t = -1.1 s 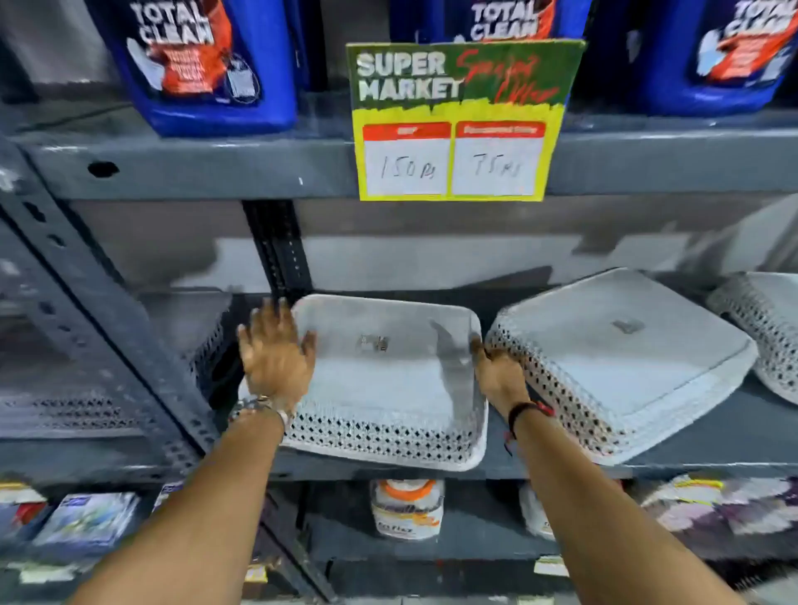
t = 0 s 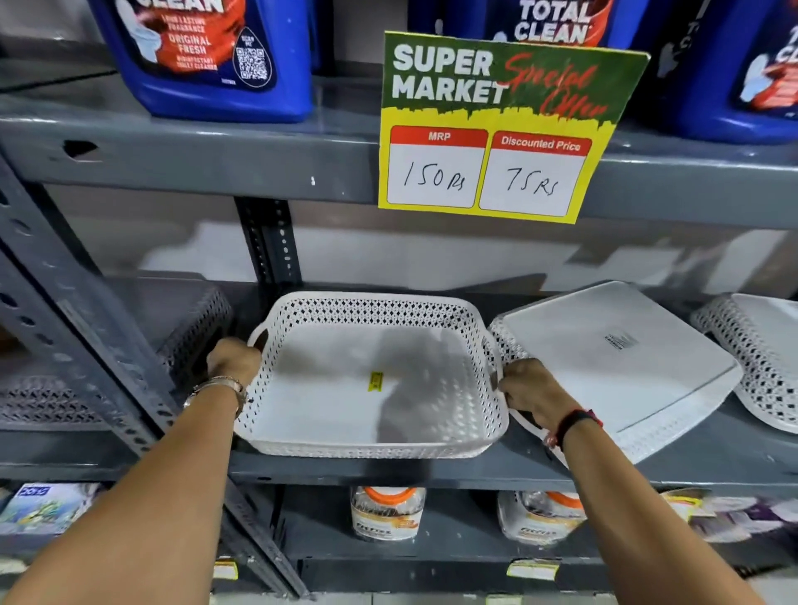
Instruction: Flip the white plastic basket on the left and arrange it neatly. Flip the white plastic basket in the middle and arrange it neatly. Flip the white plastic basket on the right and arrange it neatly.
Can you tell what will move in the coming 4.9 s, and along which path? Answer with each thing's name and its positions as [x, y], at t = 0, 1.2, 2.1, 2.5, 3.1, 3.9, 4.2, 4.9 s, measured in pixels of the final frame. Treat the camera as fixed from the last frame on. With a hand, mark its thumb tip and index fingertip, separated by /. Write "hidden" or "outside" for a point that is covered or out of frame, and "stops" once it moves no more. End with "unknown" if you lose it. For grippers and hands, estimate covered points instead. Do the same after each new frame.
white perforated plastic basket: [617, 364] [638, 375] [659, 382] [638, 391] [625, 390] [625, 390] [625, 390] [633, 390]
white perforated plastic basket: [758, 355] [758, 355] [758, 355] [758, 355] [734, 379] [788, 364] [776, 385] outside
left hand: [255, 351]/[248, 364] [557, 335]/[518, 352] [530, 337]/[551, 341] [540, 339]/[513, 337] outside/[796, 326] [779, 308]/outside [769, 350]/[740, 331] [683, 340]/[661, 309]
right hand: [505, 397]/[502, 392] [694, 311]/[680, 319] [743, 366]/[752, 378] [741, 365]/[722, 356] outside outside outside [774, 343]/[762, 326]

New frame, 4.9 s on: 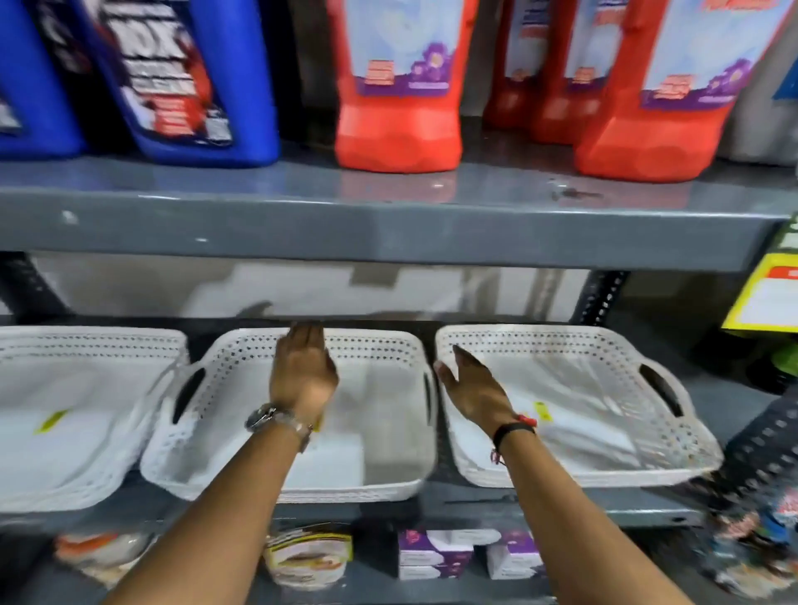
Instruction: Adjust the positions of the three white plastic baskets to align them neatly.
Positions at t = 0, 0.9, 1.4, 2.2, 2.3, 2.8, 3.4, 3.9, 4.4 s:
white perforated plastic basket: [305, 415] [314, 411] [320, 387] [313, 413] [313, 415] [314, 419] stops
left hand: [317, 361]/[316, 330] [178, 389]/[181, 362] [192, 368]/[204, 331] [174, 396]/[186, 356] [174, 398]/[185, 356] [175, 401]/[188, 360] [170, 402]/[185, 367] [169, 405]/[183, 374] [187, 398]/[181, 367]
right hand: [436, 361]/[454, 343] [426, 384]/[430, 364] [427, 366]/[426, 334] [433, 395]/[429, 353] [434, 395]/[431, 354] [438, 399]/[433, 359] [436, 399]/[433, 360] [437, 402]/[431, 360] [428, 400]/[431, 358]

